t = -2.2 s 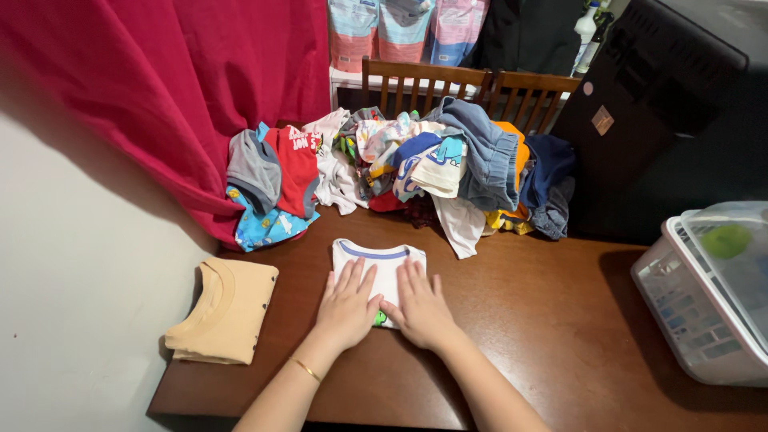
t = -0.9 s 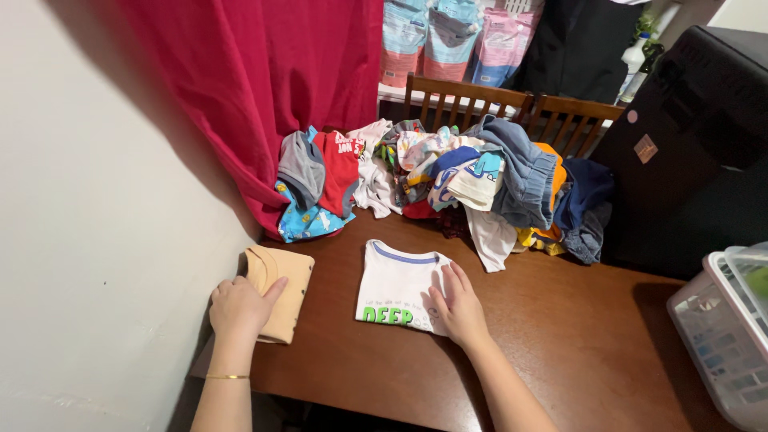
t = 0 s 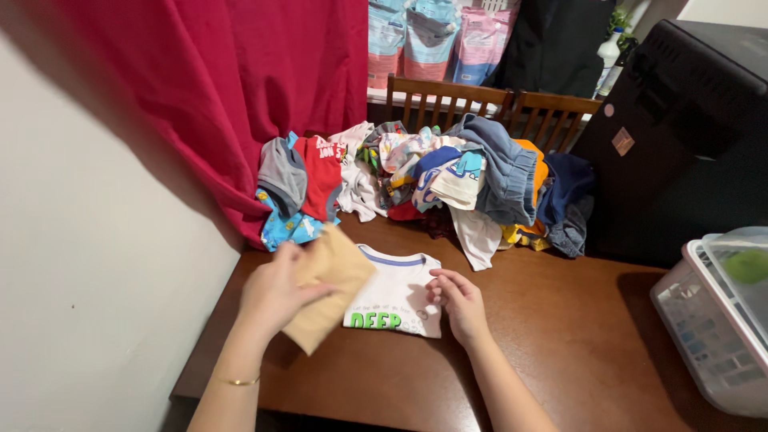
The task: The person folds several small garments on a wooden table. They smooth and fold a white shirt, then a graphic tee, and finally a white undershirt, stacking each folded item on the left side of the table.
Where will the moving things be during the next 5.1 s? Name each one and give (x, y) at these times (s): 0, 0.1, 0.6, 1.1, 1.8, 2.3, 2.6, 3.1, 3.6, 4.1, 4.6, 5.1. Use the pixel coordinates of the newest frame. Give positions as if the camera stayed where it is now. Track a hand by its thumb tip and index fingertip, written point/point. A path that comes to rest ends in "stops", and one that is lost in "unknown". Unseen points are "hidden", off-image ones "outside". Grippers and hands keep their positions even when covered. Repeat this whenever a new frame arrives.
tan folded shirt: (324, 288) (358, 299) (400, 293) (395, 281) (398, 278) (399, 280) (398, 283) (396, 284) (314, 294) (263, 300) (247, 295) (248, 287)
white tee with green lettering: (394, 292) (394, 292) (394, 292) (394, 292) (394, 292) (394, 292) (394, 292) (393, 318) (322, 330) (291, 325) (279, 310) (280, 304)
left hand: (333, 289)/(295, 256) (360, 308)/(339, 266) (399, 283)/(387, 252) (373, 276)/(358, 245) (373, 274)/(353, 250) (378, 273)/(353, 275) (380, 275)/(363, 286) (378, 275)/(355, 254) (291, 296)/(272, 271) (253, 315)/(221, 304) (251, 310)/(206, 307) (252, 308)/(200, 296)
right hand: (442, 278)/(432, 272) (450, 276)/(432, 271) (428, 291)/(419, 277) (426, 285)/(419, 278) (429, 289)/(443, 288) (434, 286)/(442, 287) (433, 286)/(442, 288) (429, 285)/(439, 287) (389, 294)/(393, 285) (392, 283)/(395, 274) (394, 281)/(399, 266) (395, 283)/(397, 275)

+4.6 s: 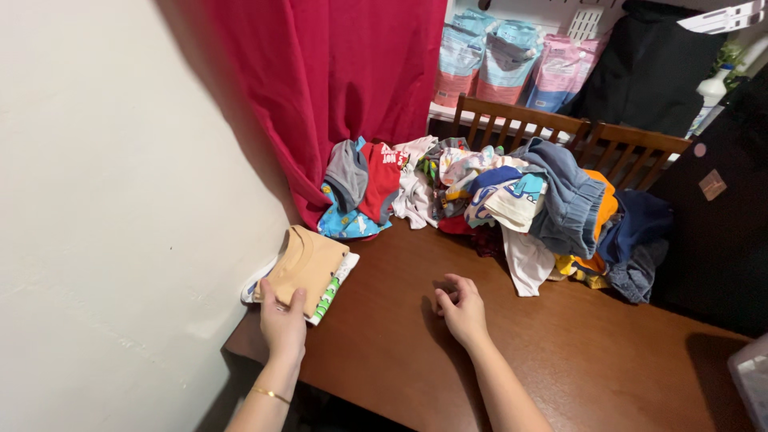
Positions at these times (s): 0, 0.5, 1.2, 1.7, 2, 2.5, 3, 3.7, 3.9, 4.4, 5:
tan folded shirt: (305, 271) (306, 264) (321, 246) stops
white sleeveless undershirt: (415, 199) (415, 199) (415, 199) (415, 199) (415, 199) (415, 199) (426, 185) (517, 123) (505, 215) (433, 263) (438, 270)
left hand: (302, 289)/(265, 279) (303, 288)/(261, 268) (426, 288)/(427, 279) (469, 302)/(441, 297) (470, 296)/(446, 294) (445, 257)/(440, 250) (422, 154)/(423, 149) (478, 26)/outside (448, 95)/(472, 83) (470, 286)/(454, 269) (450, 291)/(449, 277)
right hand: (438, 291)/(445, 277) (439, 293)/(442, 285) (429, 304)/(438, 279) (425, 316)/(414, 297) (427, 325)/(425, 308) (434, 304)/(436, 288) (467, 277)/(471, 266) (470, 274)/(495, 253) (486, 273)/(499, 255) (482, 288)/(478, 269) (471, 293)/(467, 267)

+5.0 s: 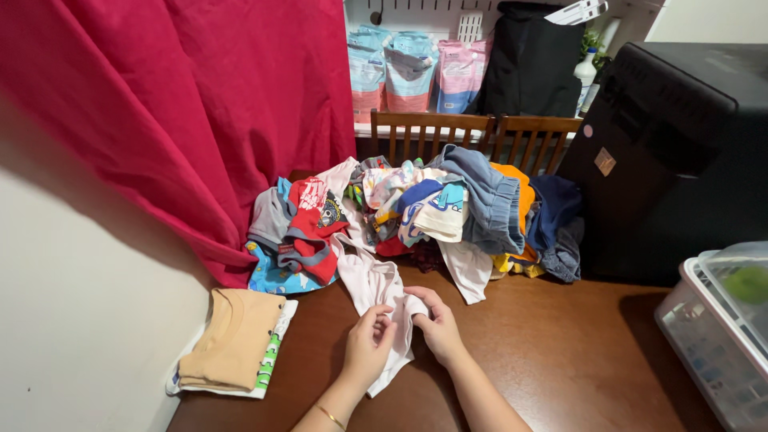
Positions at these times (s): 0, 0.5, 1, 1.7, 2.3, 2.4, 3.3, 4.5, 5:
white sleeveless undershirt: (382, 302) (379, 303) (369, 297) (375, 296) (348, 217) (346, 213) (365, 227) (335, 308) (403, 360)
left hand: (395, 326)/(391, 311) (399, 328)/(397, 321) (383, 318)/(386, 310) (321, 264)/(323, 263) (233, 137)/(234, 131) (226, 121)/(230, 113) (261, 152)/(253, 151) (396, 399)/(389, 385) outside
right hand: (417, 320)/(407, 294) (411, 318)/(403, 296) (390, 331)/(386, 311) (452, 286)/(429, 275) (463, 171)/(464, 170) (462, 167)/(467, 166) (512, 157)/(508, 155) (419, 198)/(414, 203) (480, 298)/(472, 284)

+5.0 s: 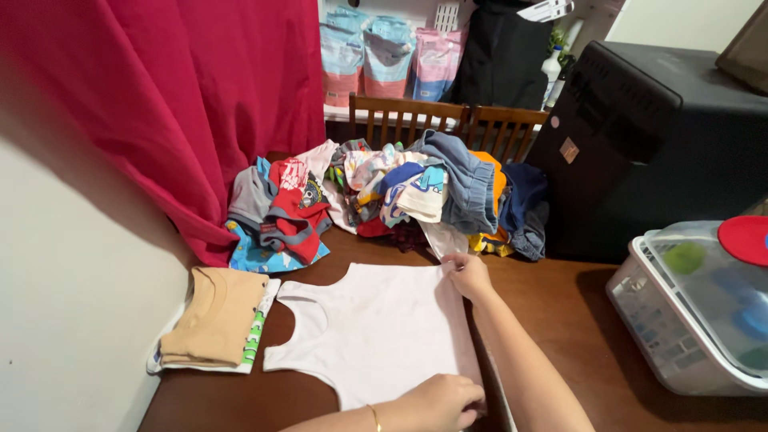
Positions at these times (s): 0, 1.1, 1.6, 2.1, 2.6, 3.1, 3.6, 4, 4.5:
left hand: (470, 419)/(474, 412) (365, 308)/(353, 278) (349, 292)/(326, 270) (392, 290)/(382, 264) (356, 290)/(346, 260) (339, 294)/(326, 266) (350, 317)/(348, 307) (342, 402)/(348, 399) (314, 379)/(319, 371)
right hand: (453, 275)/(445, 261) (404, 295)/(417, 270) (407, 297)/(419, 271) (404, 296)/(413, 270) (419, 292)/(432, 269) (424, 294)/(436, 271) (422, 290)/(431, 269) (366, 267)/(363, 257) (388, 252)/(389, 248)

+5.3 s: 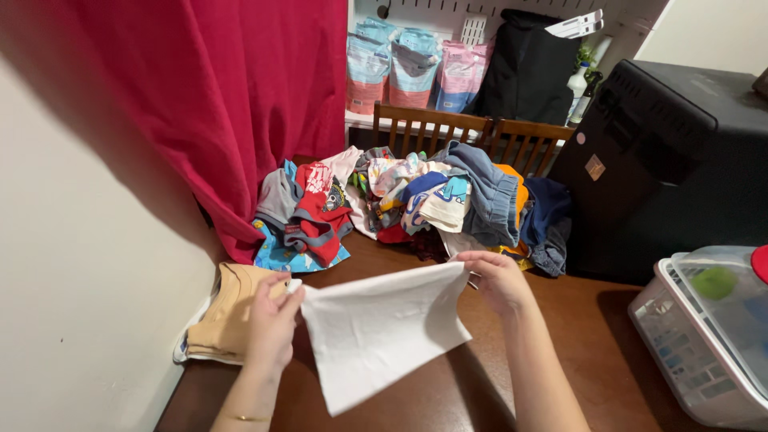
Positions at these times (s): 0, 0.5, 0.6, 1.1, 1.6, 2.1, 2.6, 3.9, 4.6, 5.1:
white sleeveless undershirt: (384, 326) (378, 284) (376, 287) (383, 246) (384, 319) (388, 332) (382, 324) (386, 315) stops
left hand: (301, 291)/(290, 276) (290, 246)/(271, 227) (294, 234)/(275, 216) (300, 262)/(290, 246) (310, 366)/(315, 345) (345, 329)/(341, 313) (346, 301)/(341, 293) (378, 329)/(372, 314) (380, 332)/(354, 297) (374, 315)/(357, 286)
right hand: (468, 263)/(461, 257) (490, 251)/(490, 240) (483, 246)/(483, 234) (475, 253)/(479, 243) (469, 352)/(469, 340) (443, 326)/(444, 320) (419, 294)/(419, 289) (409, 319)/(411, 312) (415, 319)/(418, 290) (416, 315)/(419, 286)

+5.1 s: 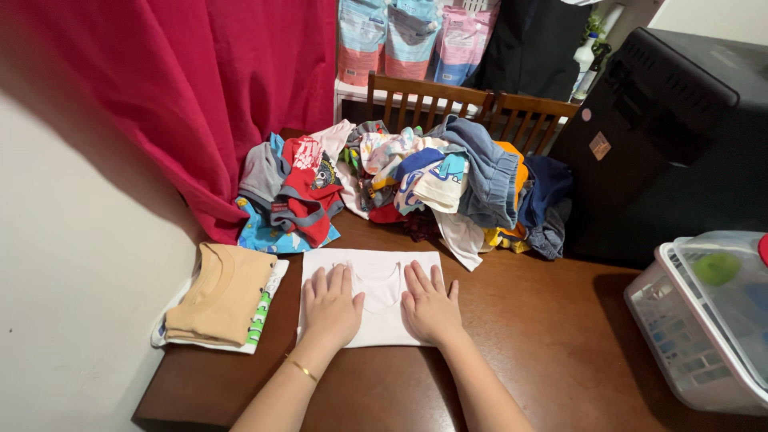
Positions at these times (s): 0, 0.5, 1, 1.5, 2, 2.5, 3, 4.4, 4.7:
white sleeveless undershirt: (374, 298) (374, 298) (374, 298) (374, 298) (374, 298) (374, 298) (374, 298) (370, 311) (380, 319)
left hand: (362, 297)/(345, 266) (366, 298)/(344, 264) (360, 296)/(343, 265) (354, 298)/(336, 266) (373, 314)/(374, 297) (379, 321)/(372, 284) (344, 349)/(338, 301) (332, 363)/(346, 352) (332, 363)/(361, 344)
right hand: (407, 296)/(410, 267) (403, 294)/(408, 272) (406, 297)/(409, 268) (407, 293)/(408, 268) (384, 314)/(380, 303) (381, 310)/(384, 278) (380, 311)/(379, 275) (371, 366)/(365, 359) (415, 370)/(404, 358)

